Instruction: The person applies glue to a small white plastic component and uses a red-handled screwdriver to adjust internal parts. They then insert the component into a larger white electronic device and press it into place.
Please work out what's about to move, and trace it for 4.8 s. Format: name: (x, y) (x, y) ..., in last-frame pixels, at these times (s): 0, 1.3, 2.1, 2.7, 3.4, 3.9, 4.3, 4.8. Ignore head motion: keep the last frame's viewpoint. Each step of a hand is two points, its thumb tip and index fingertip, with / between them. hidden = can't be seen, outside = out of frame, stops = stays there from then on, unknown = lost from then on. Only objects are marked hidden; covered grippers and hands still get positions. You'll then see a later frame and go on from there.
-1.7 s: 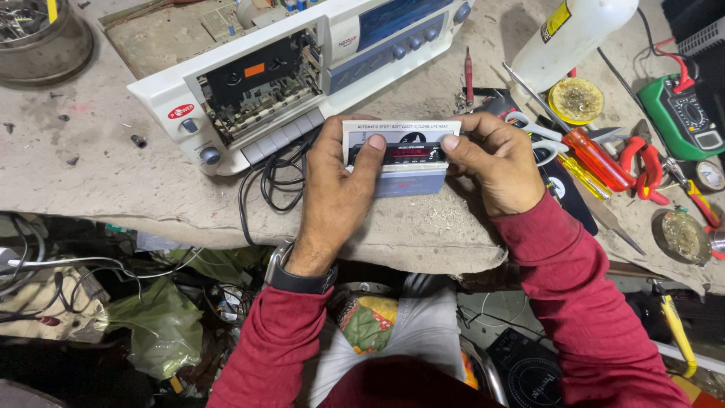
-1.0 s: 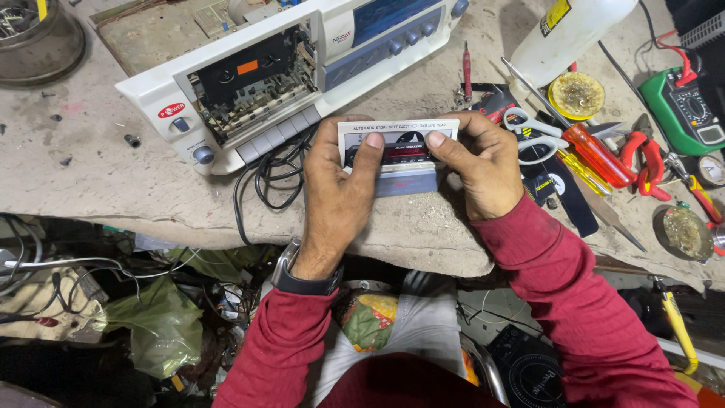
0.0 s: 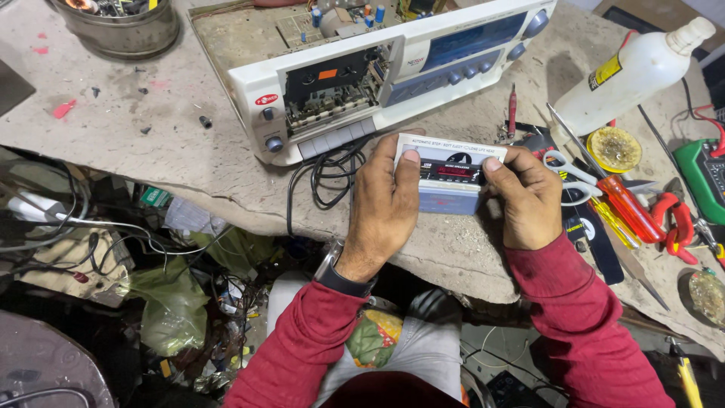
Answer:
white and blue cassette door with black display panel: (449, 173) (448, 187) (448, 183) (439, 191) (433, 191) (441, 191) (434, 190) (434, 191)
slim red precision screwdriver: (512, 111) (512, 111) (665, 113) (478, 178) (465, 190) (490, 185) (472, 186) (469, 184)
left hand: (411, 152)/(417, 139) (413, 161)/(421, 158) (413, 157)/(419, 154) (411, 168)/(421, 148) (413, 167)/(420, 159) (413, 163)/(416, 163) stops
right hand: (491, 165)/(487, 159) (543, 136)/(516, 123) (661, 116)/(686, 104) (460, 182)/(487, 170) (446, 185)/(477, 182) (469, 187)/(501, 178) (451, 184)/(480, 178) (446, 181)/(475, 176)

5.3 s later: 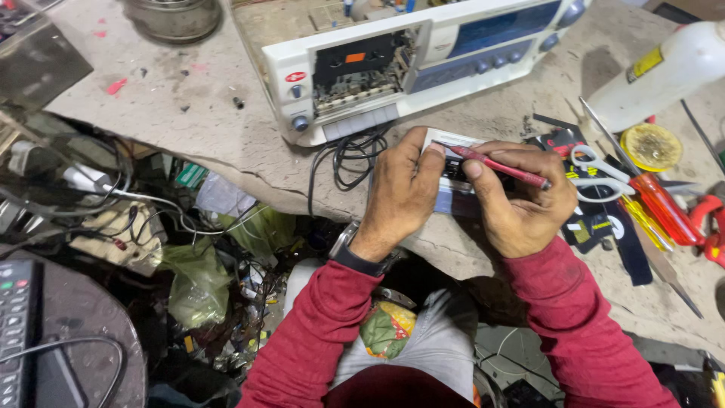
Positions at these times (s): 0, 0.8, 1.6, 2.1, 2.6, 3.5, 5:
white and blue cassette door with black display panel: (457, 176) (467, 177) (472, 178) (472, 177) (479, 180) (482, 175) hidden
slim red precision screwdriver: (493, 164) (581, 201) (589, 208) (628, 207) (589, 109) (559, 138) (559, 138)
left hand: (436, 144)/(441, 145) (438, 140)/(442, 148) (445, 143)/(440, 153) (437, 147)/(437, 153) (437, 154)/(442, 155) (448, 159)/(443, 130) outside
right hand: (473, 163)/(502, 163) (559, 193)/(583, 198) (573, 197)/(599, 207) (611, 195)/(630, 200) (564, 140)/(571, 125) (579, 137)/(590, 121) (277, 211)/(294, 142)

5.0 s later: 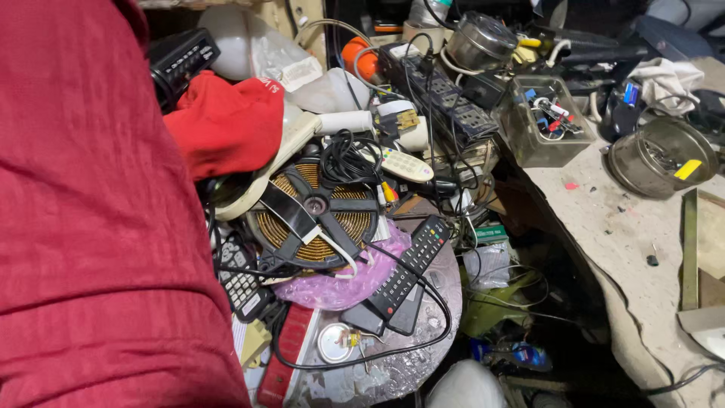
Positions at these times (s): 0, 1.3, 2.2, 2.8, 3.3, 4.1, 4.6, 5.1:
left hand: (327, 103)/(321, 92) outside (638, 227)/(661, 220) outside outside outside outside outside
right hand: (615, 360)/(684, 336) outside outside outside outside outside outside outside

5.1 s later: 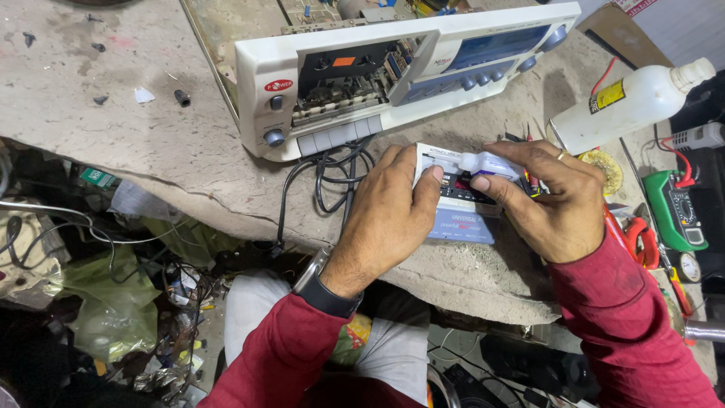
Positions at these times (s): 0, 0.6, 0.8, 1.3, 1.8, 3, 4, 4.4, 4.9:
white and blue cassette door with black display panel: (457, 195) (458, 197) (460, 197) (463, 198) (462, 198) (452, 199) (456, 205) (457, 204) (450, 209)
small glue bottle with purple label: (489, 165) (490, 168) (490, 168) (490, 168) (488, 167) (549, 101) (524, 111) stops
left hand: (436, 170)/(425, 165) (439, 173)/(427, 166) (440, 173)/(427, 167) (442, 177)/(428, 165) (440, 177)/(425, 167) (449, 198)/(430, 164) (450, 203)/(435, 172) (451, 200)/(435, 174) (461, 201)/(444, 182)
right hand: (482, 183)/(493, 149) (478, 184)/(490, 148) (478, 186)/(489, 148) (482, 187)/(493, 149) (479, 188)/(491, 146) (534, 111)/(559, 94) (444, 169)/(445, 157) (453, 160)/(445, 149) (562, 158)/(576, 162)

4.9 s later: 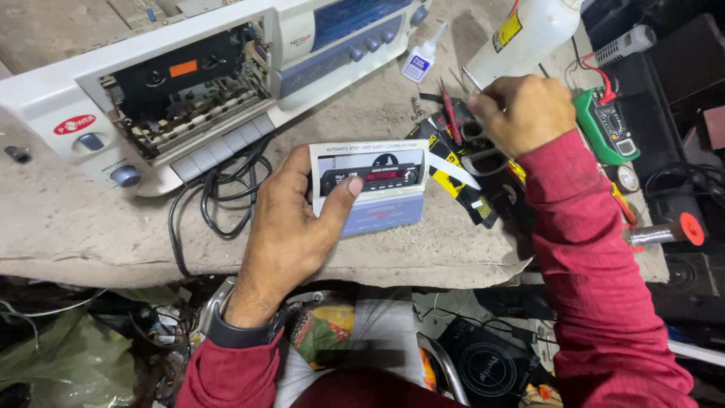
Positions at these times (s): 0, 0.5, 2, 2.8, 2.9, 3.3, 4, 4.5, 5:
white and blue cassette door with black display panel: (372, 185) (376, 183) (362, 168) (372, 170) (372, 168) (367, 170) (342, 180) (342, 182) (380, 183)
slim red precision screwdriver: (450, 114) hidden (384, 187) (372, 227) (376, 221) (380, 219) (369, 159) (386, 162) (484, 92)
left hand: (361, 179)/(344, 163) (363, 191)/(339, 162) (355, 193)/(334, 155) (352, 197)/(332, 162) (355, 195)/(333, 160) (353, 191)/(336, 157) (352, 193)/(342, 155) (358, 188)/(345, 155) (361, 177)/(348, 164)
right hand: (473, 99)/(489, 98) (455, 99)/(479, 109) (358, 185)/(380, 166) (351, 201)/(370, 196) (353, 197)/(372, 190) (350, 200)/(382, 188) (345, 164)/(366, 142) (358, 149)/(379, 139) (468, 98)/(477, 88)

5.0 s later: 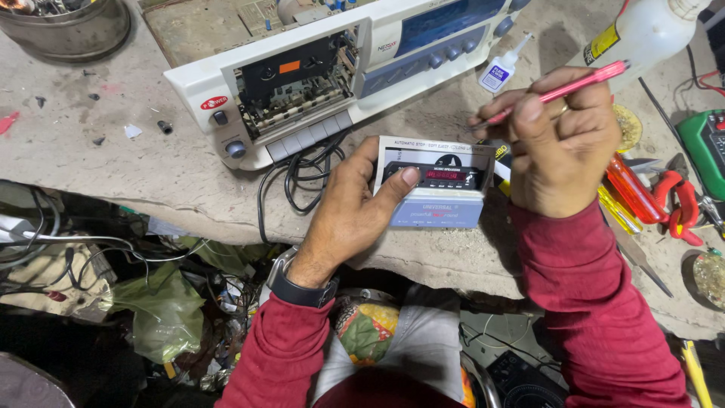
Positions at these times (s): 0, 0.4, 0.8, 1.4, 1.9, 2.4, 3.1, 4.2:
slim red precision screwdriver: (546, 97) (593, 136) (557, 166) (482, 148) (465, 111) (469, 118) (445, 101) (460, 113)
left hand: (416, 174)/(406, 162) (420, 183)/(408, 145) (414, 175)/(398, 137) (415, 176)/(397, 155) (414, 179)/(398, 157) (414, 179)/(399, 156) (402, 168)/(393, 150) (408, 182)/(399, 156)
right hand: (532, 104)/(543, 96) (571, 137)/(594, 130) (527, 164)/(563, 159) (451, 150)/(486, 138) (445, 125)/(468, 107) (440, 129)/(468, 117) (418, 113)/(455, 27) (440, 126)/(482, 51)

